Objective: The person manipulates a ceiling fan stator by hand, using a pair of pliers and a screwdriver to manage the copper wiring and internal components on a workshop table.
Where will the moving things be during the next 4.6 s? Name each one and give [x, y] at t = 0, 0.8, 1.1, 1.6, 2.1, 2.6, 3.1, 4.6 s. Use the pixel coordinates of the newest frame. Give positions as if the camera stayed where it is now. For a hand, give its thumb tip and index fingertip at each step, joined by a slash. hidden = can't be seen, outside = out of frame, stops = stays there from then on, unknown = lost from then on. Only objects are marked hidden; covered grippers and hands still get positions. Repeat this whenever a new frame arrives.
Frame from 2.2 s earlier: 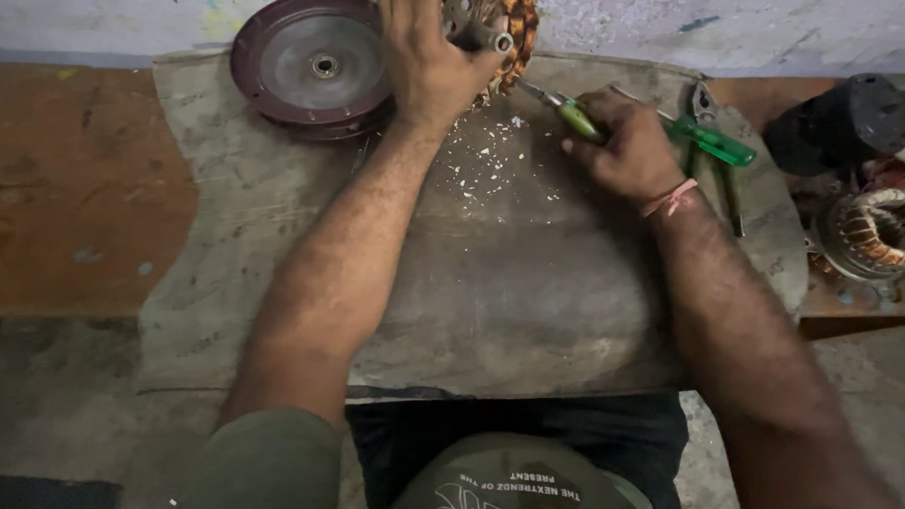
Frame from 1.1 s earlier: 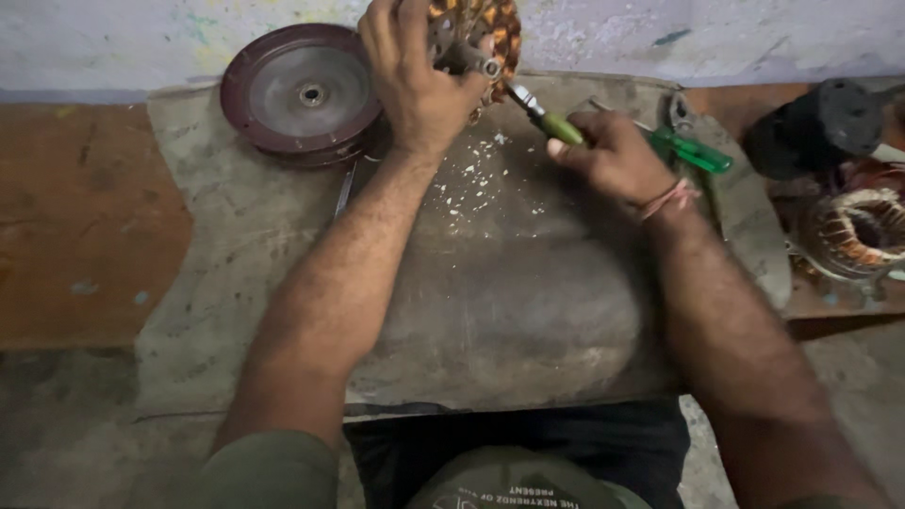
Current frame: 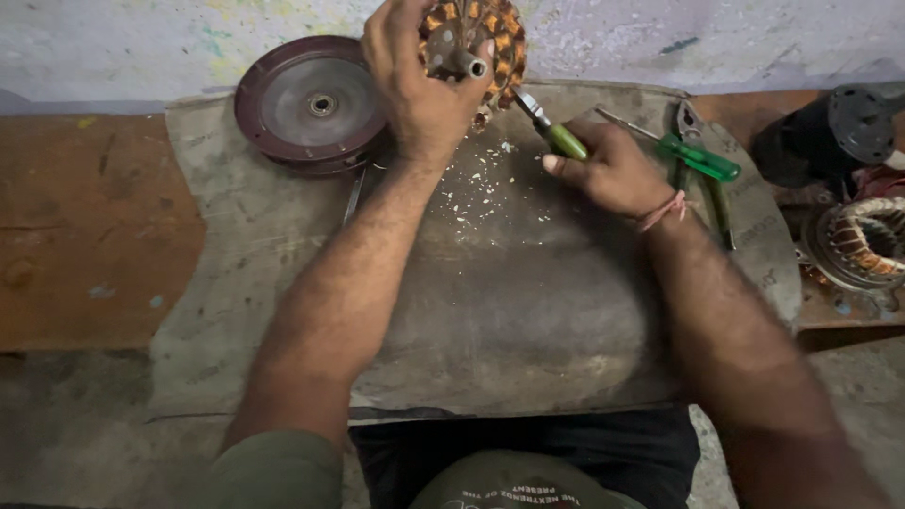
ceiling fan stator with copper coils and steel shaft: [468, 52] [467, 53] [468, 49] [466, 46] [462, 51] [482, 89] [492, 115] [493, 116]
cutting pliers with olive-green, teal-tipped handles: [559, 136] [564, 137] [558, 137] [557, 135] [551, 139] [580, 131] [609, 124] [623, 164]
left hand: [481, 45]/outside [478, 43]/outside [478, 46]/outside [474, 39]/outside [467, 39]/outside [484, 68]/[438, 29] [502, 99]/[466, 61] [509, 95]/[473, 79]
right hand: [546, 164]/[558, 143] [557, 161]/[557, 170] [548, 165]/[573, 167] [544, 168]/[558, 152] [539, 168]/[556, 149] [571, 146]/[577, 106] [599, 142]/[617, 115] [524, 140]/[518, 121]

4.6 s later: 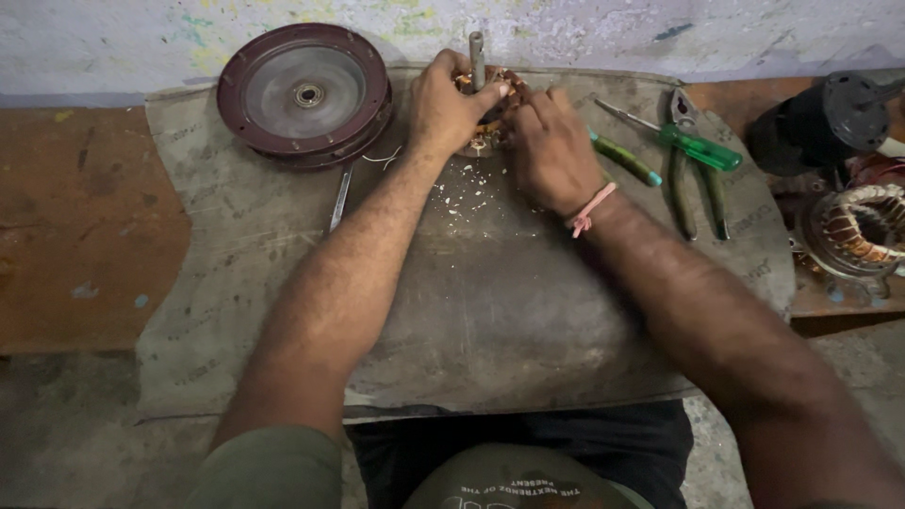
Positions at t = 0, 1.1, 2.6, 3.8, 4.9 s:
ceiling fan stator with copper coils and steel shaft: [485, 109] [484, 112] [461, 56] [461, 40] [463, 43]
cutting pliers with olive-green, teal-tipped handles: [611, 153] [611, 153] [578, 113] [547, 119] [545, 126]
left hand: [502, 88]/[465, 72] [494, 94]/[465, 68] [475, 56]/[418, 3] [490, 43]/outside [473, 41]/outside
right hand: [517, 132]/[510, 114] [522, 127]/[514, 117] [581, 152]/[578, 145] [551, 155]/[546, 123] [539, 157]/[547, 130]

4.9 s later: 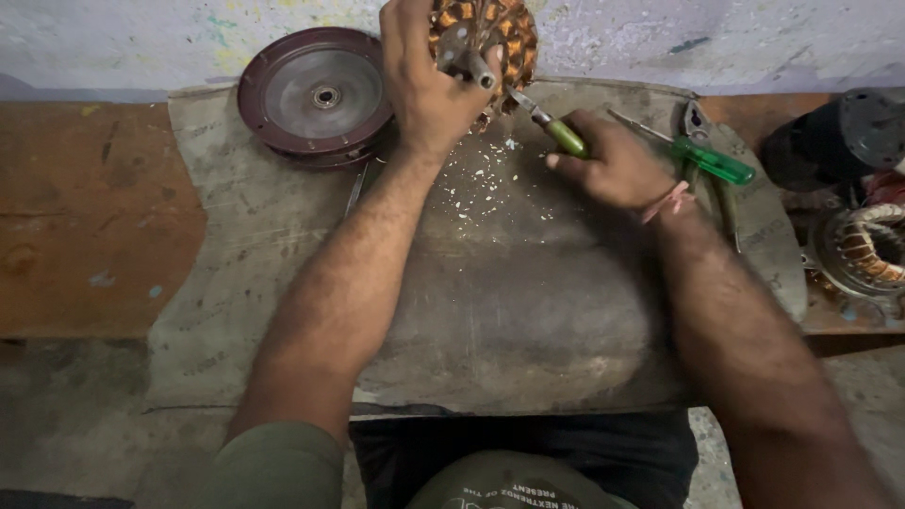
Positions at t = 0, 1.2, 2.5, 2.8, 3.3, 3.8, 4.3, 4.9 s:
ceiling fan stator with copper coils and steel shaft: [479, 47] [483, 82] [499, 116] [500, 116] [499, 115] stops
cutting pliers with olive-green, teal-tipped handles: [559, 131] [623, 98] [611, 145] stops
left hand: [490, 45]/outside [494, 73]/[449, 14] [507, 104]/[473, 70] [506, 105]/[473, 71] [506, 103]/[473, 73] [503, 101]/[472, 70] [504, 101]/[472, 69] [508, 104]/[468, 76]
right hand: [551, 162]/[560, 135] [605, 111]/[644, 73] [538, 181]/[524, 136] [544, 160]/[533, 133] [542, 164]/[531, 138] [562, 126]/[563, 102] [533, 131]/[517, 120] [567, 118]/[591, 88]

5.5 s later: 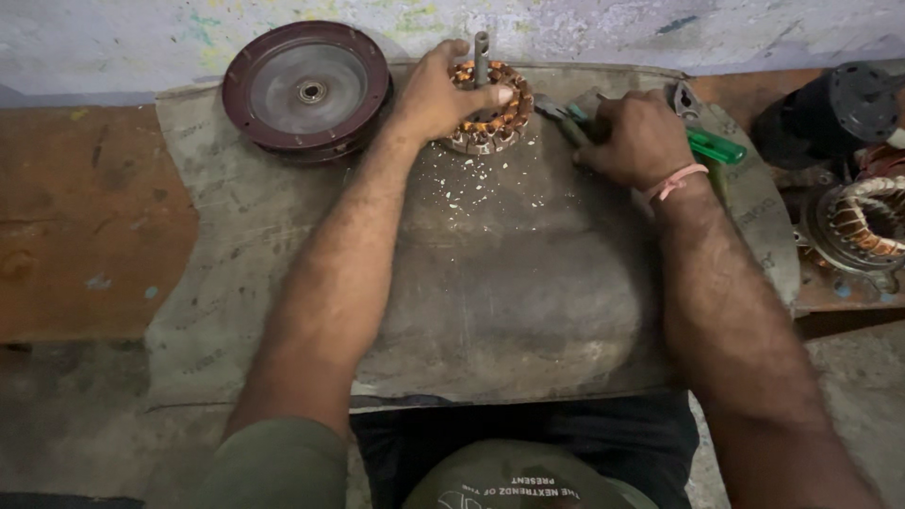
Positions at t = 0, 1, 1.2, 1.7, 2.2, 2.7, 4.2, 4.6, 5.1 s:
ceiling fan stator with copper coils and steel shaft: [486, 106] [468, 59] [450, 47] [456, 52] [463, 47] [464, 43] [452, 53] [454, 58] [472, 83]
cutting pliers with olive-green, teal-tipped handles: [584, 126] [559, 119] [566, 109] [559, 120] [554, 121] [557, 119] [559, 126] [561, 130] [558, 146]
left hand: [503, 97]/[457, 45] [478, 52]/[422, 8] [464, 37]/outside [471, 51]/outside [486, 46]/outside [493, 46]/outside [460, 41]/outside [463, 48]/outside [480, 77]/[441, 12]
right hand: [581, 155]/[600, 132] [571, 160]/[562, 142] [586, 153]/[566, 118] [572, 162]/[557, 129] [568, 160]/[559, 126] [568, 158]/[563, 132] [563, 164]/[548, 147] [570, 165]/[553, 151] [569, 174]/[572, 170]

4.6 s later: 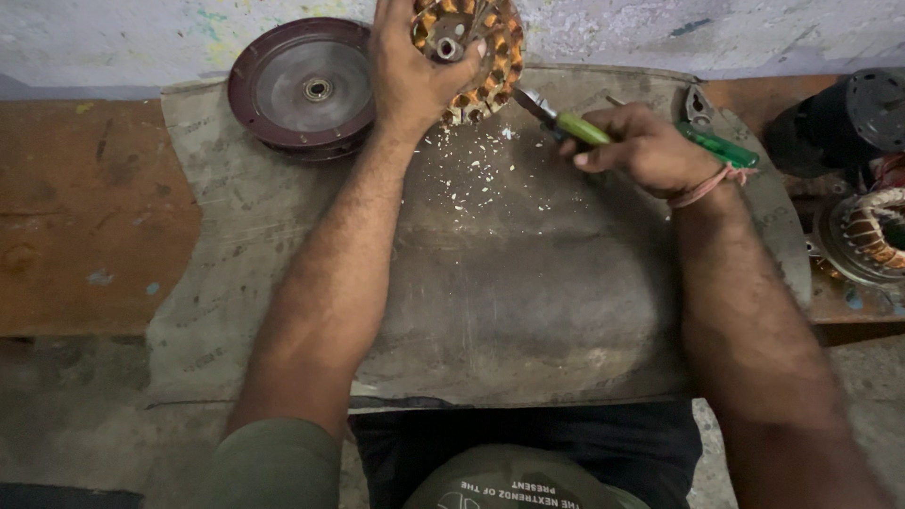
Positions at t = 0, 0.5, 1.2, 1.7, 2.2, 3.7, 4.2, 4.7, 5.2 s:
ceiling fan stator with copper coils and steel shaft: [465, 54] [482, 80] [493, 103] stops
cutting pliers with olive-green, teal-tipped handles: [573, 129] [570, 145] [555, 207] [536, 220] [535, 202] [542, 205] [544, 205] [544, 187] [557, 185]
left hand: [474, 43]/outside [490, 74]/[453, 7] [519, 85]/[478, 50] [491, 98]/[470, 81] [493, 97]/[470, 82] [498, 108]/[471, 82] [497, 107]/[469, 81] [495, 102]/[466, 79] [497, 99]/[467, 76]
right hand: [580, 165]/[563, 150] [578, 174]/[581, 170] [558, 183]/[556, 189] [537, 195]/[546, 208] [539, 199]/[561, 197] [581, 183]/[561, 200] [569, 179]/[559, 196] [548, 203]/[566, 209] [566, 197]/[583, 175]

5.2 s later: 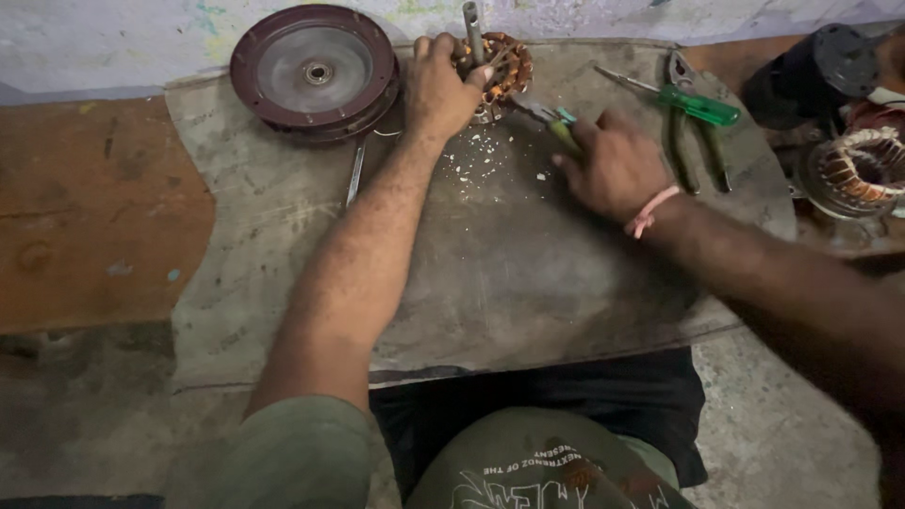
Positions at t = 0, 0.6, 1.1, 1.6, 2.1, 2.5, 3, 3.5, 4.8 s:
cutting pliers with olive-green, teal-tipped handles: [563, 129] [601, 116] [645, 102] stops
right hand: [563, 160]/[578, 138] [558, 104]/[558, 88] [527, 97]/[509, 83] [520, 84]/[523, 68] [554, 61]/[556, 47] [532, 84]/[512, 69] [523, 92]/[506, 76] [509, 93]/[506, 77] [532, 131]/[509, 76]

